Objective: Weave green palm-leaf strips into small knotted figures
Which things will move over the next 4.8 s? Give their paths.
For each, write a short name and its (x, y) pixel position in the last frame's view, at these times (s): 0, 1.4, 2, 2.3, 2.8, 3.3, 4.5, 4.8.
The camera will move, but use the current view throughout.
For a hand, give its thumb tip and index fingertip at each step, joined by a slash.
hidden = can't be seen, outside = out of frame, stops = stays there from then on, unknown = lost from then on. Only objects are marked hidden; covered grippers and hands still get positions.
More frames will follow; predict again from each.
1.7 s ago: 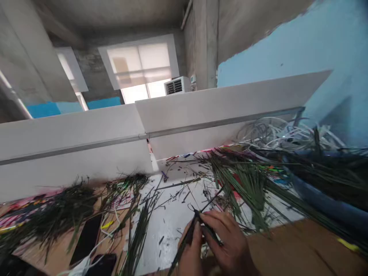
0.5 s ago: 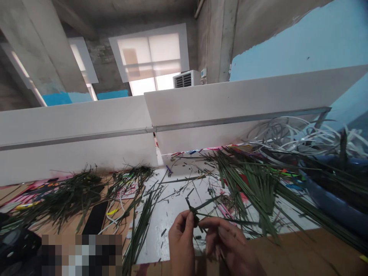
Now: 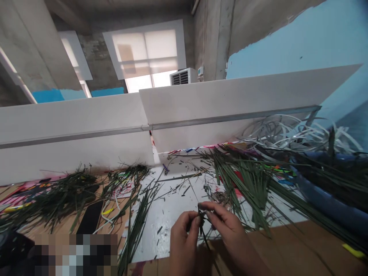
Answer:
right hand: (208, 210)/(201, 205) (205, 213)/(204, 215) (206, 219)/(208, 225) (205, 216)/(205, 217) (207, 211)/(207, 217) (206, 213)/(206, 220) stops

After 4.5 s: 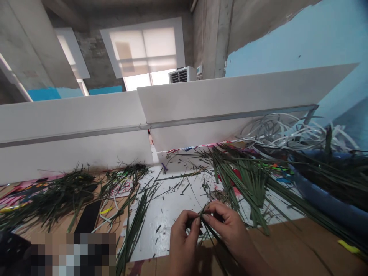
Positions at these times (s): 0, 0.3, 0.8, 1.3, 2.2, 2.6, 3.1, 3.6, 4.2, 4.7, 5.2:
green palm-leaf knotted figure: (201, 215) (201, 214) (198, 214) (195, 212) (201, 202) (202, 200) (195, 200) (198, 190) (200, 205) (203, 211) (202, 211)
left hand: (199, 217)/(201, 225) (201, 216)/(201, 220) (199, 214)/(198, 214) (193, 212)/(193, 212) (197, 218)/(204, 209) (197, 227)/(205, 206) (191, 201)/(189, 194) (195, 190)/(195, 186) (202, 208)/(197, 205) (201, 217)/(203, 220) (199, 210)/(201, 219)
right hand: (204, 214)/(205, 220) (204, 212)/(204, 218) (200, 215)/(201, 216) (201, 214)/(200, 215) (208, 214)/(200, 203) (205, 208)/(200, 197) (199, 201)/(194, 196) (200, 190)/(195, 188) (202, 207)/(199, 206) (204, 207)/(202, 210) (203, 210)/(201, 211)

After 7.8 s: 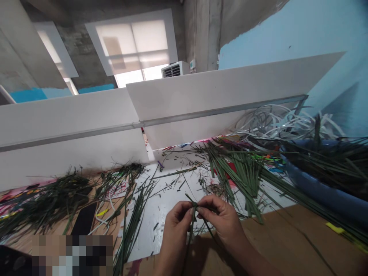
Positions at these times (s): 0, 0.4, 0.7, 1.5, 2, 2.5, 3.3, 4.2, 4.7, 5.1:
right hand: (197, 207)/(199, 208) (197, 207)/(195, 200) (198, 208)/(194, 203) (198, 209)/(198, 204) (200, 209)/(202, 205) (200, 210)/(199, 207) (202, 212)/(199, 207) (201, 209)/(198, 211) (201, 210)/(198, 211) (200, 208)/(194, 204)

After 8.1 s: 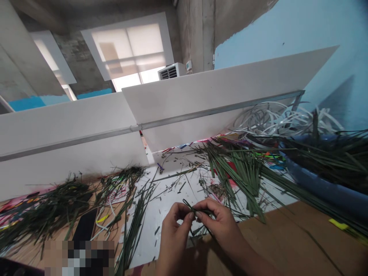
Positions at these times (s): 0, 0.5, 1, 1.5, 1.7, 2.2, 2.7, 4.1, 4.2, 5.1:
green palm-leaf knotted figure: (193, 211) (192, 212) (196, 211) (201, 204) (205, 200) (194, 207) (196, 213) (194, 209) (194, 208) (194, 212)
left hand: (193, 212)/(191, 216) (193, 212)/(190, 215) (194, 216)/(195, 216) (193, 221)/(195, 220) (190, 221)/(192, 219) (190, 209)/(187, 209) (197, 215)/(200, 210) (183, 206)/(184, 206) (187, 207)/(188, 207) (196, 217)/(201, 215)
right hand: (197, 212)/(193, 211) (195, 213)/(192, 212) (199, 208)/(197, 209) (205, 200)/(204, 200) (208, 196)/(208, 195) (198, 207)/(197, 208) (199, 208)/(197, 210) (198, 206)/(198, 207) (196, 209)/(196, 210) (197, 212)/(195, 212)

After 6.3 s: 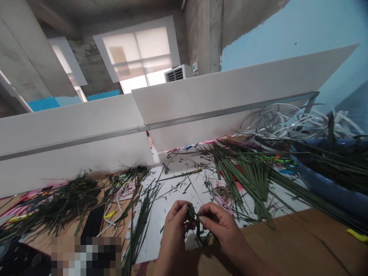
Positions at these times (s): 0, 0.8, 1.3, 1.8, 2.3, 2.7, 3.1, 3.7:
green palm-leaf knotted figure: (192, 212) (202, 207) stops
left hand: (190, 204)/(190, 207) (197, 207)/(198, 214) (199, 210)/(200, 214) (202, 208)/(201, 212) (203, 209)/(201, 211) (202, 210)/(200, 210) (200, 208)/(198, 206) (196, 211)/(196, 204)
right hand: (199, 216)/(198, 218) (207, 206)/(206, 206) (207, 209)/(204, 210) (205, 207)/(204, 208) stops

